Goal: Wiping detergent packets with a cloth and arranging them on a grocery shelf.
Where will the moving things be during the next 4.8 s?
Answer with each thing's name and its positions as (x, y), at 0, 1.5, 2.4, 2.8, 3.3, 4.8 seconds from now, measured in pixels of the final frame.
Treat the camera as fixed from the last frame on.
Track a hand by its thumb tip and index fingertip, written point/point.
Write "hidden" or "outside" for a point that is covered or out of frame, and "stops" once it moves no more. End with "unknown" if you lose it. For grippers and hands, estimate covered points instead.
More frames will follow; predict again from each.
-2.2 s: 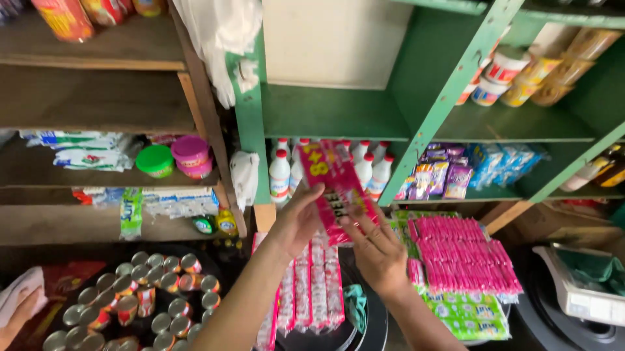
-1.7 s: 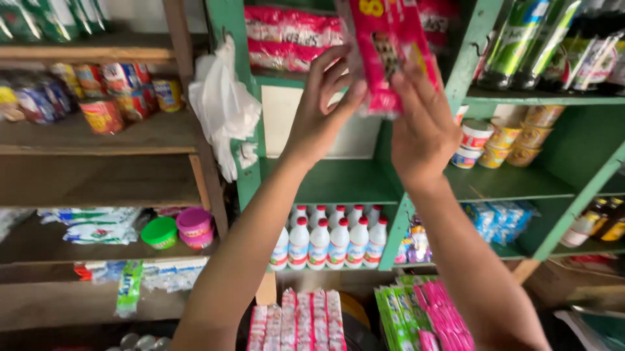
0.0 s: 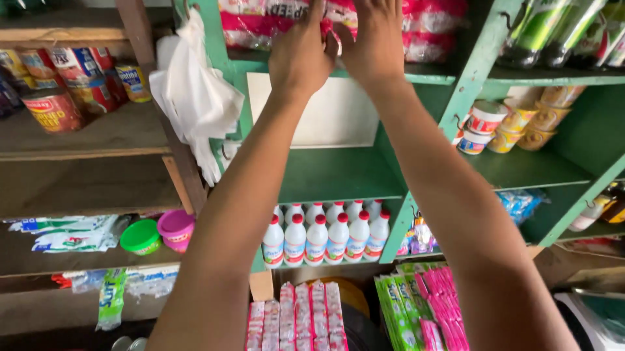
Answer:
pink Speed detergent multipack: (338, 342) (338, 342) outside outside outside outside
left hand: (332, 44)/outside outside outside outside outside outside

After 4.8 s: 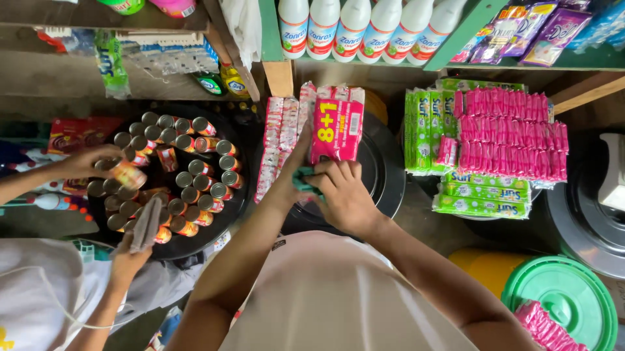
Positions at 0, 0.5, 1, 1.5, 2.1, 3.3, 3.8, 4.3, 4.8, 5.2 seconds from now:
pink Speed detergent multipack: (336, 132) (337, 136) (331, 165) (332, 161) (322, 159) (313, 152) (321, 161) (321, 168) (315, 168) (312, 149)
teal wiping cloth: (307, 181) (315, 165) (333, 136) (347, 114) (377, 151) (322, 172) (346, 116) (336, 126) (304, 164) (301, 187)
left hand: (303, 129)/(338, 131) (309, 128)/(333, 128) (307, 132)/(325, 123) (307, 139)/(327, 131) (301, 134)/(337, 133) (295, 138)/(325, 129) (300, 150)/(326, 143) (287, 139)/(332, 141) (290, 141)/(322, 139) (282, 138)/(320, 135)
right hand: (313, 194)/(310, 177) (320, 175)/(323, 159) (330, 150)/(335, 136) (340, 131)/(350, 119) (377, 150)/(383, 139) (320, 175)/(331, 152) (335, 126)/(346, 116) (323, 133)/(330, 124) (307, 175)/(311, 163) (309, 193)/(311, 181)

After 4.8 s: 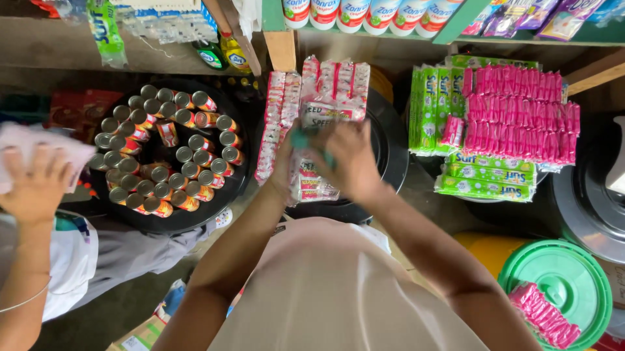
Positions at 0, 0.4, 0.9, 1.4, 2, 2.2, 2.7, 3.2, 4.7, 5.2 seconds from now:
pink Speed detergent multipack: (318, 151) (316, 131) (322, 143) (323, 154) (318, 121) (312, 120) (321, 96) (317, 103) (307, 149) (291, 139)
teal wiping cloth: (308, 144) (301, 169) (338, 146) (355, 113) (323, 147) (345, 121) (308, 144) (421, 98) (358, 158) (372, 164)
left hand: (294, 122)/(327, 121) (285, 118)/(325, 116) (290, 115)/(331, 115) (309, 112)/(337, 112) (291, 108)/(319, 100) (291, 104)/(317, 96) (291, 86)/(322, 75) (323, 116)/(310, 84) (281, 126)/(316, 122) (305, 132)/(336, 118)
right hand: (311, 157)/(315, 144) (312, 175)/(314, 162) (332, 150)/(343, 142) (347, 117)/(358, 113) (320, 155)/(324, 144) (336, 126)/(346, 121) (317, 145)/(324, 137) (426, 88)/(433, 91) (363, 165)/(377, 151) (358, 158)/(368, 134)

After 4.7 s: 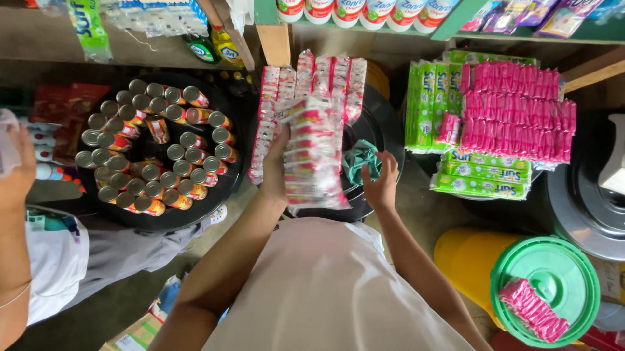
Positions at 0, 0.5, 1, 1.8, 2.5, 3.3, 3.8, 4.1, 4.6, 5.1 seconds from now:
pink Speed detergent multipack: (312, 153) (296, 143) (304, 130) hidden hidden hidden hidden hidden hidden hidden
teal wiping cloth: (361, 161) (380, 154) stops
left hand: (285, 129)/(321, 125) (310, 135)/(340, 121) (301, 115)/(329, 115) unknown
right hand: (365, 168)/(379, 154) (363, 161)/(373, 138) (312, 199)/(335, 135) unknown

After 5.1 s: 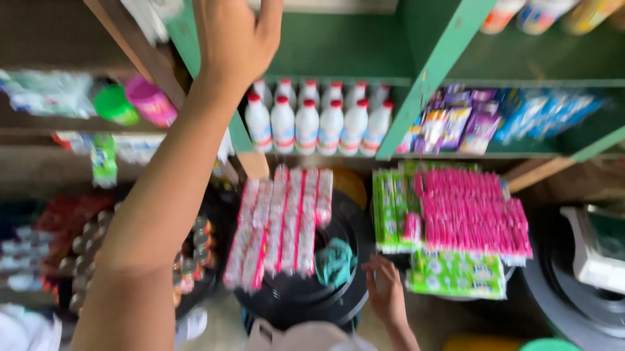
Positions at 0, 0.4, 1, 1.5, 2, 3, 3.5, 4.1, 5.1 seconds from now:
pink Speed detergent multipack: (324, 196) (324, 196) (327, 201) (343, 229) (298, 276) (239, 270) (273, 277) (276, 271) (267, 234)
teal wiping cloth: (335, 262) (335, 262) (335, 262) (335, 262) (335, 262) (328, 279) (272, 240) (275, 240) (262, 259)
right hand: (369, 275)/(366, 269) (347, 279)/(343, 273) (327, 217)/(324, 229) (357, 248)/(355, 256) (294, 327)/(289, 326) (335, 281)/(339, 268) (263, 266)/(263, 237) (271, 266)/(262, 237) (261, 295)/(252, 259)

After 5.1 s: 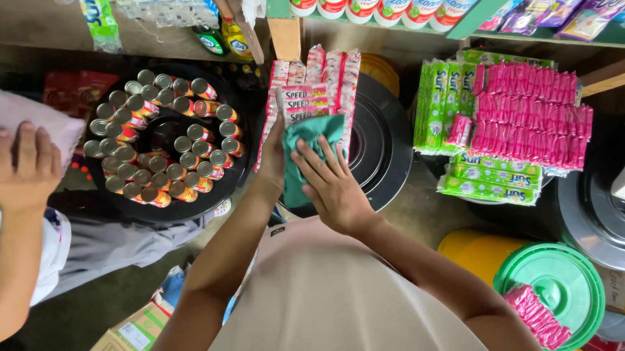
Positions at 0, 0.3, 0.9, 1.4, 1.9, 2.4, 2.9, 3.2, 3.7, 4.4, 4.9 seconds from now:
pink Speed detergent multipack: (307, 122) (310, 118) (297, 123) (293, 125) (306, 134) (316, 109) (301, 106) (301, 137) (309, 132) (304, 134) (301, 125)
teal wiping cloth: (309, 151) (309, 153) (303, 165) (305, 165) (318, 133) (318, 134) (281, 171) (304, 100) (321, 96) (311, 107) (316, 120)
left hand: (276, 117)/(302, 108) (281, 118)/(305, 107) (267, 119)/(293, 109) (270, 115)/(299, 108) (284, 112)/(306, 107) (291, 101)/(319, 96) (272, 104)/(304, 86) (280, 107)/(305, 88) (285, 109)/(313, 99) (281, 111)/(311, 98) (280, 108)/(307, 97)
right hand: (306, 183)/(295, 150) (315, 176)/(301, 148) (312, 188)/(299, 158) (318, 170)/(322, 128) (336, 132)/(331, 113) (328, 136)/(342, 100) (300, 172)/(302, 127) (312, 105)/(331, 62) (329, 106)/(337, 66) (326, 110)/(328, 71) (331, 123)/(321, 89)

